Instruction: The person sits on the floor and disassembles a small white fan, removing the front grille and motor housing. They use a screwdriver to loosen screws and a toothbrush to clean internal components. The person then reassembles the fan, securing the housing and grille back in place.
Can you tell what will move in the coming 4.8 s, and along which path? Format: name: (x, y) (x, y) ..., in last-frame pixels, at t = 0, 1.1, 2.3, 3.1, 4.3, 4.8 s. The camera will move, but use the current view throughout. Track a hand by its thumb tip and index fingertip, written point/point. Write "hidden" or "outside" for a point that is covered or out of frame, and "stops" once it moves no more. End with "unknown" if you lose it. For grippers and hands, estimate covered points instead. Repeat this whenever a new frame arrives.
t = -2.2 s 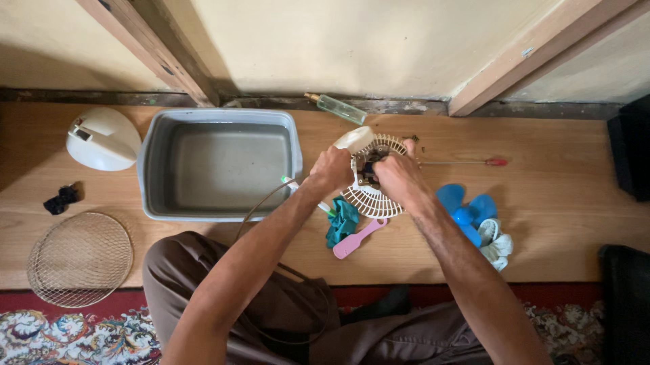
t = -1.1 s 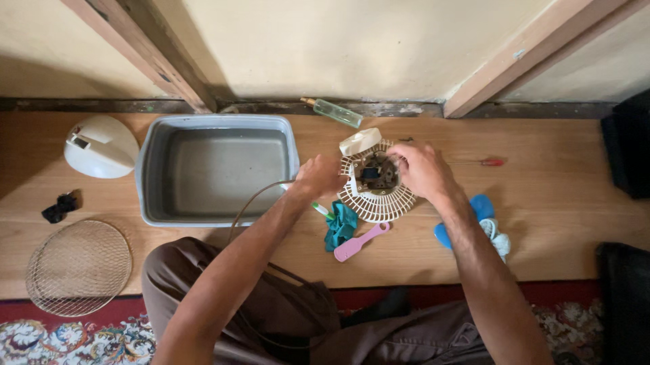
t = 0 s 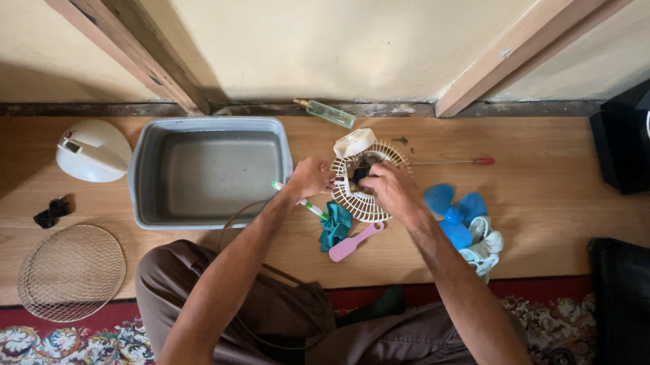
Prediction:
white fan rear grille with motor: (369, 177) (374, 176) (379, 176) (374, 184) (380, 199) (380, 199)
small metal linkage piece: (398, 140) (398, 140) hidden hidden (485, 194) (454, 182)
left hand: (332, 174)/(326, 180) (381, 144)/(381, 143) (389, 147)/(388, 142) (364, 199)/(356, 159) (477, 193)/(478, 178) (439, 162)/(442, 160)
right hand: (371, 188)/(362, 185) (414, 148)/(410, 143) (411, 147)/(410, 142) (385, 165)/(388, 166) (480, 205)/(498, 195) (491, 212)/(493, 199)

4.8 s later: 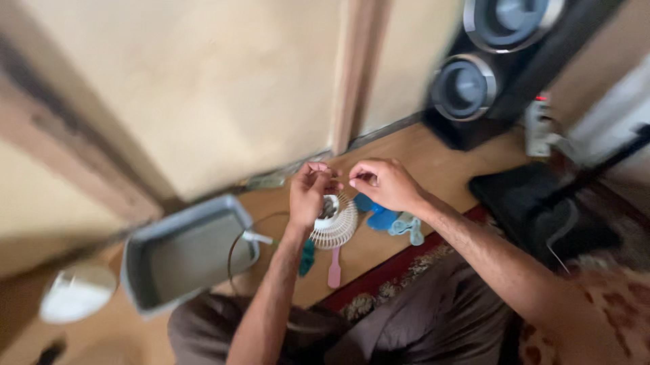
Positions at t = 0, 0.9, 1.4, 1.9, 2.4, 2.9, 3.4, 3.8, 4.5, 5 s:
teal cloth: (306, 258) (294, 261) (271, 205) (260, 205) (243, 199) (235, 214) (234, 216) (240, 225) (277, 260) (274, 260)
small metal linkage piece: (339, 179) (280, 244) (270, 232) (255, 216) (236, 194) (223, 200) (211, 206) (233, 216) (259, 228) (276, 223)
left hand: (326, 172)/(327, 171) (277, 244)/(276, 240) (270, 213)/(265, 210) (250, 207)/(244, 199) (220, 196)/(233, 208) (224, 200)/(227, 208) (199, 215)/(208, 217) (226, 212)/(232, 222) (254, 233)/(254, 236) (272, 226)/(274, 227)
right hand: (355, 181)/(354, 176) (301, 255)/(302, 252) (288, 201)/(280, 192) (258, 191)/(258, 188) (258, 173)/(251, 165) (235, 201)/(235, 189) (247, 192)/(245, 190) (234, 212)/(234, 204) (275, 257)/(273, 249) (281, 224)/(276, 222)

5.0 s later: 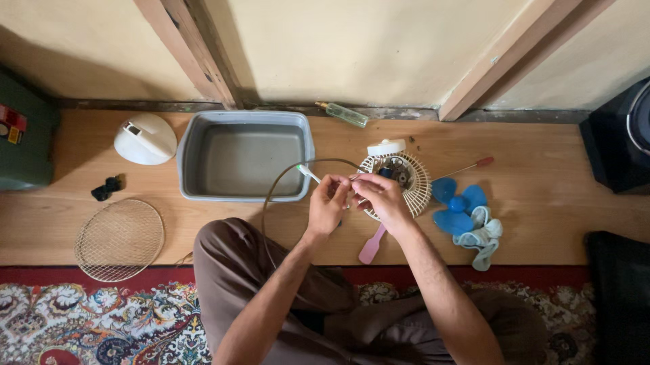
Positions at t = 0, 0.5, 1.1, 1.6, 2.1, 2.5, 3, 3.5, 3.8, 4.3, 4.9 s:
small metal linkage piece: (351, 180) (361, 180) (354, 179) (358, 177) (411, 168) (414, 174) (403, 174) hidden hidden hidden hidden
left hand: (347, 183)/(348, 185) (358, 181)/(361, 187) (347, 181)/(349, 173) (354, 180)/(354, 176) (390, 181)/(388, 167) (396, 198)/(412, 168) (388, 196)/(399, 169) (400, 205)/(404, 169) (390, 206)/(394, 175) (387, 208)/(389, 179) (387, 209)/(395, 175)
right hand: (357, 187)/(352, 181) (370, 182)/(366, 177) (359, 183)/(358, 179) (363, 187)/(363, 175) (417, 172)/(414, 164) (416, 179)/(416, 172) (407, 182)/(403, 176) (404, 183)/(401, 179) (407, 184)/(400, 178) (408, 183)/(400, 180) (401, 181)/(399, 181)

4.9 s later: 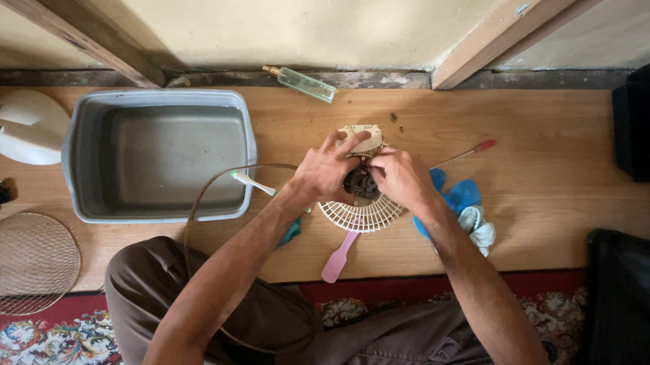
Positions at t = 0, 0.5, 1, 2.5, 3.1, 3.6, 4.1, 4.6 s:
white fan rear grille with motor: (363, 185) (363, 184) (362, 182) (341, 186) (338, 186) (338, 186) (343, 190) (342, 189)
left hand: (353, 205)/(364, 162) (349, 202)/(359, 167) (346, 198)/(355, 161) (362, 215)/(308, 182) (354, 207)/(309, 180) (345, 209)/(309, 178) (344, 183)/(322, 157) (339, 184)/(323, 160)
right hand: (372, 170)/(370, 168) (372, 174)/(366, 165) (379, 167)/(388, 153) (347, 201)/(364, 176) (348, 205)/(355, 186) (349, 203)/(358, 185) (356, 200)/(356, 175) (356, 197)/(358, 177)

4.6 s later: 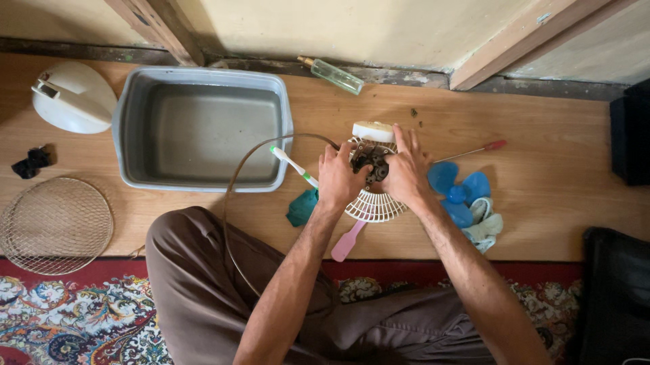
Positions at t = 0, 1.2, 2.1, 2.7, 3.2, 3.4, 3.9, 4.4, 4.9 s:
right hand: (381, 184)/(383, 166) (388, 162)/(387, 162) (387, 164)/(386, 163) (388, 164)/(391, 165) (383, 164)/(388, 163) (383, 168)/(388, 161) (380, 162)/(385, 160) (386, 162)/(387, 163) (418, 150)/(416, 145)

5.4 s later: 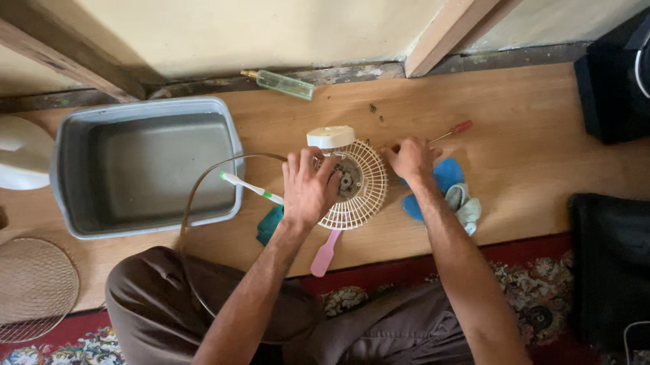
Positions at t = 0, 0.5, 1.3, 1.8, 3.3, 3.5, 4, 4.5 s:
left hand: (337, 177)/(337, 158) (344, 178)/(343, 163) (332, 181)/(343, 163) (330, 179)/(341, 162) (324, 192)/(337, 174) (325, 193)/(337, 174) (325, 197)/(338, 172) (326, 197)/(339, 168)
right hand: (383, 151)/(391, 149) (385, 146)/(390, 145) (350, 183)/(351, 179) (342, 189)/(338, 182) (339, 198)/(346, 194) (336, 201)/(338, 192) (336, 198)/(338, 190) (345, 199)/(351, 176)

